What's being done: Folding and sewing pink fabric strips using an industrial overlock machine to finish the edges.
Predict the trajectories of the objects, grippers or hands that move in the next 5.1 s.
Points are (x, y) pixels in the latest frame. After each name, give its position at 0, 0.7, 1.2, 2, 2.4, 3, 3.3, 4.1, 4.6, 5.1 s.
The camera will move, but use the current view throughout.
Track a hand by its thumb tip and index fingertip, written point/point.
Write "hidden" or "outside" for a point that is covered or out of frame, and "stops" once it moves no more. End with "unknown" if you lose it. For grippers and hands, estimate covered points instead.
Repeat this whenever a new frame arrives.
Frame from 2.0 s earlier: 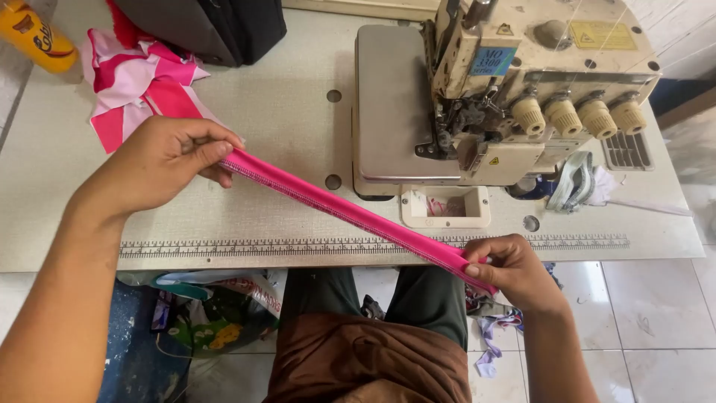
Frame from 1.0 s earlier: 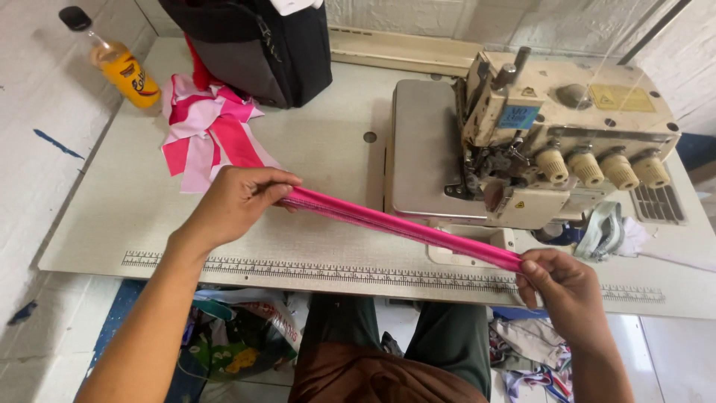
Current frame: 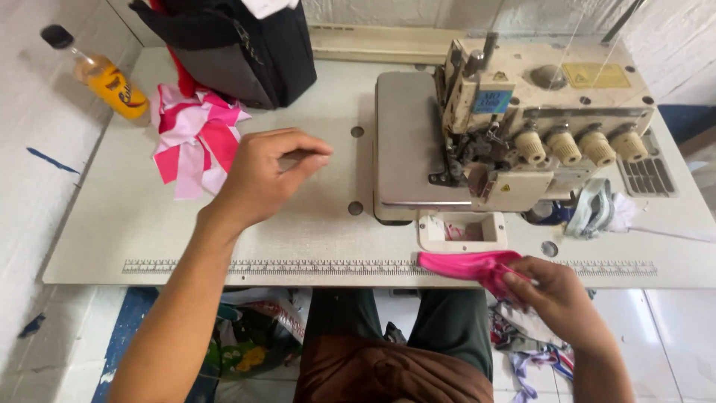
hot pink stitched fabric band: (475, 266) (505, 256) (439, 247) (441, 248) (441, 248) (428, 248) (430, 252) (451, 255) (414, 256) (499, 265)
left hand: (326, 158)/(332, 154) (406, 267)/(411, 262) (349, 258)/(353, 230) (353, 260)/(352, 242) (350, 257)/(350, 243) (351, 258)/(353, 242) (349, 263)/(356, 246) (370, 270)/(377, 261) (479, 249)/(484, 250) (461, 254)/(463, 251)
right hand: (505, 279)/(503, 293) (602, 251)/(596, 256) (543, 240)/(539, 248) (551, 236)/(555, 225) (554, 234)/(555, 233) (505, 255)/(506, 239) (512, 262)/(509, 253) (529, 258)/(540, 261) (496, 251)/(517, 278) (548, 263)/(542, 264)

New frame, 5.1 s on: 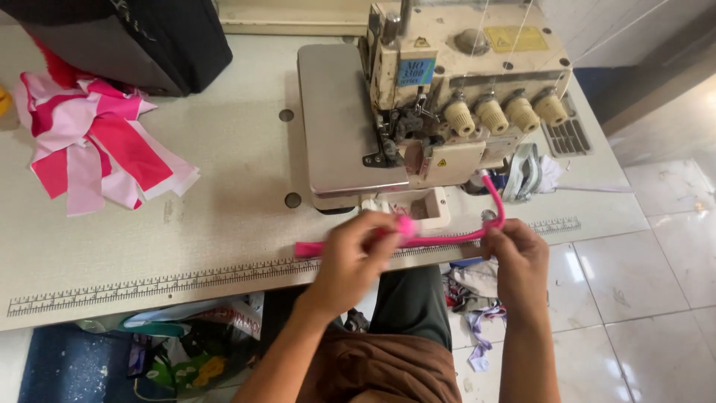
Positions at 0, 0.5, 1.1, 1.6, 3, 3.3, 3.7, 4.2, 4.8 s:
hot pink stitched fabric band: (442, 240) (308, 337) (320, 362) (355, 291) (369, 252) (390, 234) (332, 252) (250, 239) (331, 281)
left hand: (402, 234)/(405, 231) (1, 363)/(35, 397) (5, 378)/outside (293, 258)/(297, 248) (358, 279)/(353, 258) (371, 261)/(375, 235) (316, 262)/(301, 260) (221, 230)/(207, 210) (322, 276)/(337, 248)
right hand: (488, 230)/(482, 231) (639, 292)/(634, 300) (556, 340)/(571, 355) (398, 260)/(387, 261) (383, 249)/(393, 238) (383, 246)/(385, 243) (358, 247)/(334, 237) (319, 281)/(317, 251) (339, 274)/(341, 263)

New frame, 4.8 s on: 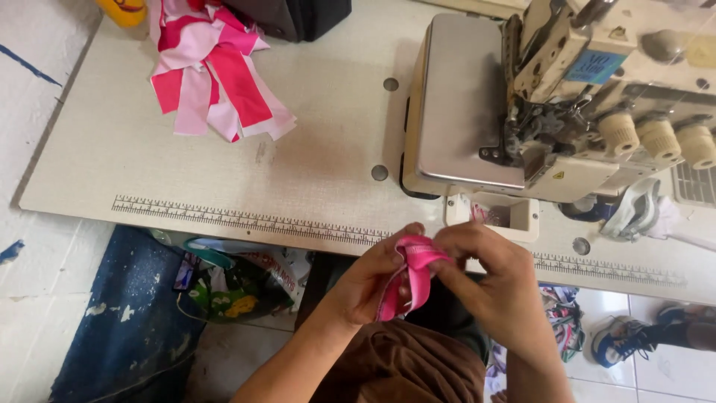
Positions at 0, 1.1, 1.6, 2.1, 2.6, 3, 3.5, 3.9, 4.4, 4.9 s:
hot pink stitched fabric band: (414, 266) (453, 236) (439, 238) (442, 216) (484, 176) (476, 168) (471, 152) (473, 151) (497, 149) (497, 145)
left hand: (404, 259)/(421, 235) (457, 218)/(459, 222) (441, 200)/(461, 200) (385, 184)/(426, 198) (457, 161)/(444, 160) (445, 145)/(444, 147) (437, 149)/(435, 144) (438, 145)/(433, 144) (493, 152)/(493, 147) (499, 151)/(492, 149)
right hand: (428, 263)/(434, 252) (470, 256)/(482, 254) (436, 242)/(436, 223) (477, 233)/(470, 230) (517, 195)/(529, 187) (520, 179)/(524, 175) (530, 156)/(542, 165) (533, 164)/(551, 177) (517, 162)/(522, 147) (520, 161)/(517, 154)

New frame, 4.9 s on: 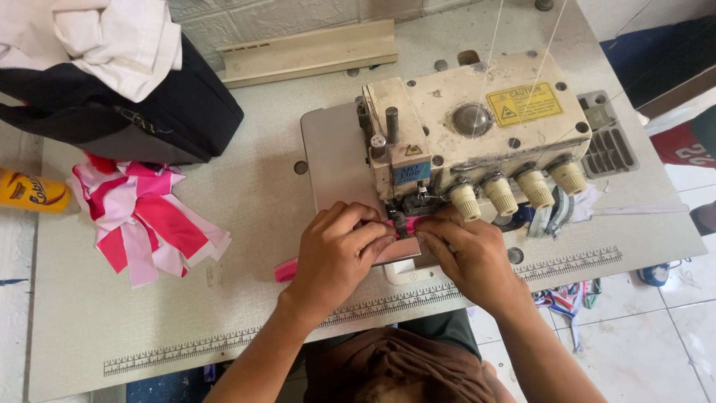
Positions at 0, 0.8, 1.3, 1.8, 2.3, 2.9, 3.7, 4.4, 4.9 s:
hot pink stitched fabric band: (392, 227) (408, 226) (384, 223) (368, 200) (349, 197) (401, 275) (464, 273) (367, 333) (284, 335)
left hand: (394, 234)/(388, 234) (389, 238)/(386, 233) (383, 233)/(383, 224) (364, 204)/(366, 201) (337, 200)/(341, 196) (414, 339)/(429, 315) (441, 372)/(454, 348) (329, 376)/(330, 364) (218, 376)/(207, 346)
right hand: (417, 233)/(413, 227) (475, 244)/(475, 241) (500, 243)/(497, 241) (498, 242)/(498, 238) (493, 242)/(493, 237) (420, 282)/(408, 280) (456, 242)/(444, 250) (380, 326)/(375, 315) (383, 312)/(390, 300)

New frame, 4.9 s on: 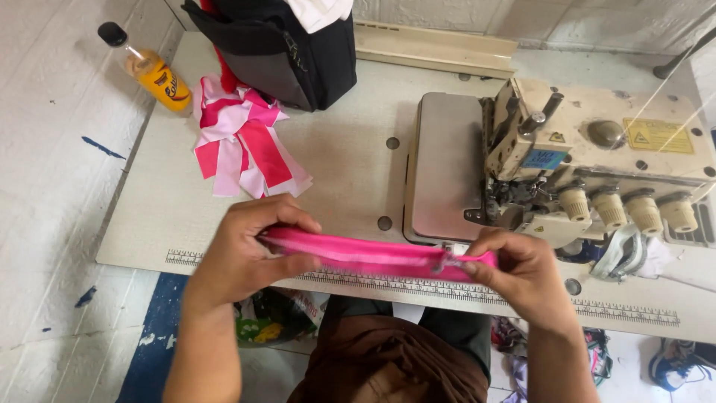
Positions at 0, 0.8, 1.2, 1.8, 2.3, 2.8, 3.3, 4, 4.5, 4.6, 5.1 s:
hot pink stitched fabric band: (375, 256) (393, 250) (405, 235) (405, 261) (350, 260) (429, 264) (406, 271) (401, 218) (602, 276) (651, 290) (645, 281)
left hand: (324, 262)/(319, 237) (387, 280)/(379, 228) (418, 281)/(410, 276) (286, 261)/(286, 267) (208, 262)/(221, 262) (257, 270)/(251, 272) (214, 238)/(230, 249) (254, 153)/(256, 183) (428, 307)/(434, 292) (457, 331)/(466, 321) (434, 302)/(445, 294)
right hand: (459, 273)/(467, 265) (441, 230)/(456, 237) (463, 216)/(479, 222) (561, 288)/(567, 279) (520, 264)/(494, 242) (617, 227)/(572, 223) (652, 277)/(641, 270) (548, 258)/(551, 247) (654, 261)/(666, 237) outside outside

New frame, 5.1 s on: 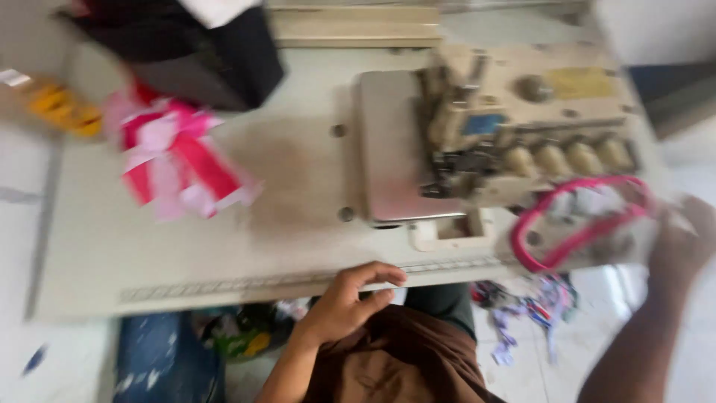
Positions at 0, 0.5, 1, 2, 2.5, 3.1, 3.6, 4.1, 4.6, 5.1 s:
hot pink stitched fabric band: (580, 221) (558, 213) stops
two-tone pink fabric strip: (205, 166) (192, 156) (208, 173) (273, 204) (351, 286) (401, 275) (432, 269) (414, 271) (395, 251) (419, 250)
pile of pink fabric strips: (173, 152) (173, 152) (173, 152) (173, 152) (232, 223) (156, 171) (160, 179) stops
left hand: (392, 289)/(403, 277) (230, 195)/(228, 184) (258, 235)/(253, 221) (333, 300)/(349, 292) (296, 228)/(287, 196) (253, 190)/(236, 158) (393, 282)/(402, 263) (405, 270)/(419, 262) (409, 253)/(389, 256) (411, 248)/(410, 246)
right hand: (648, 211)/(661, 206) (559, 224)/(550, 222) (372, 283)/(371, 275) (345, 285)/(336, 246) (460, 325)/(438, 346) (553, 340)/(528, 313) (481, 255)/(478, 238) (422, 291)/(429, 246) (393, 272)/(403, 235) (428, 245)/(410, 260)

